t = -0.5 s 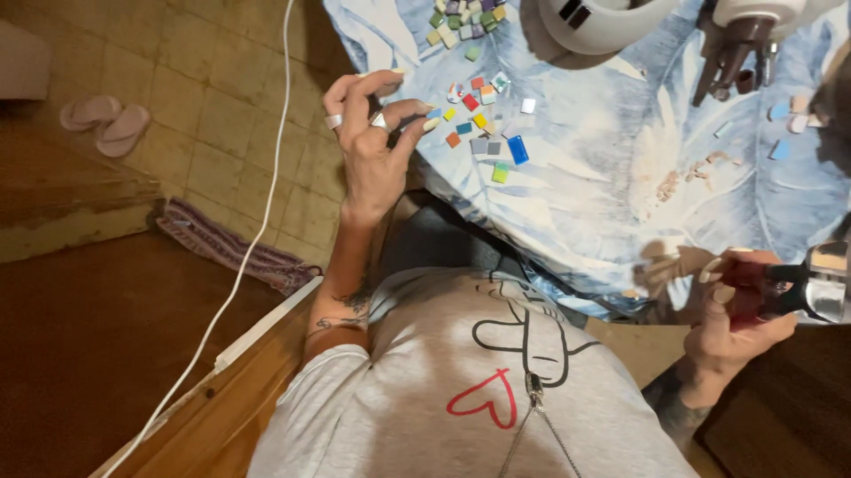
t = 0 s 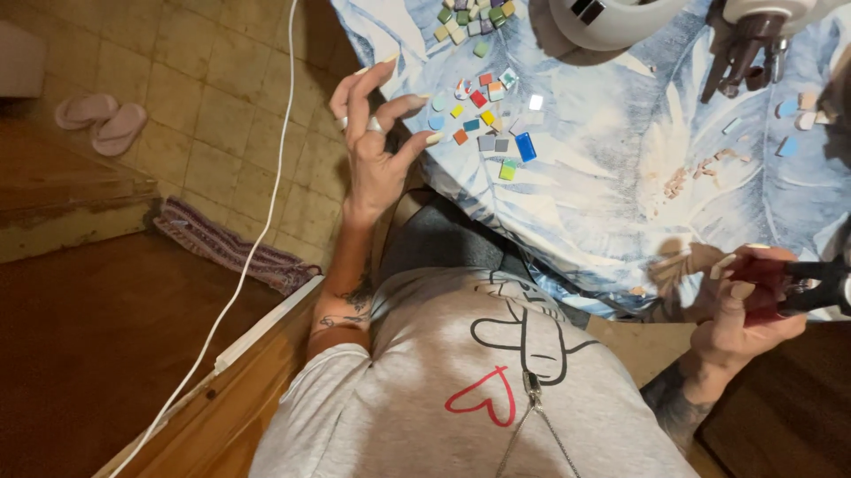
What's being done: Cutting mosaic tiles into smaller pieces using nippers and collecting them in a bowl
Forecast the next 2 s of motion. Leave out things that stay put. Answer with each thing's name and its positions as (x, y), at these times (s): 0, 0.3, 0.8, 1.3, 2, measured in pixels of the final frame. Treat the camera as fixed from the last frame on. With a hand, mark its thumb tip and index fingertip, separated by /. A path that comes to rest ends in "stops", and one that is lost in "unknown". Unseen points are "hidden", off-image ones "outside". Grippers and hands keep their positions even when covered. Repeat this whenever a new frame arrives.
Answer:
red-handled tile nippers: (795, 288) (783, 296) (769, 306) (722, 301) (774, 323)
left hand: (439, 129)/(424, 97) (437, 104)/(428, 70) (819, 200)/outside unknown
right hand: (737, 278)/(753, 253) (741, 278)/(743, 258) (745, 297)/(734, 264) (750, 319)/(722, 264) (738, 309)/(736, 274)

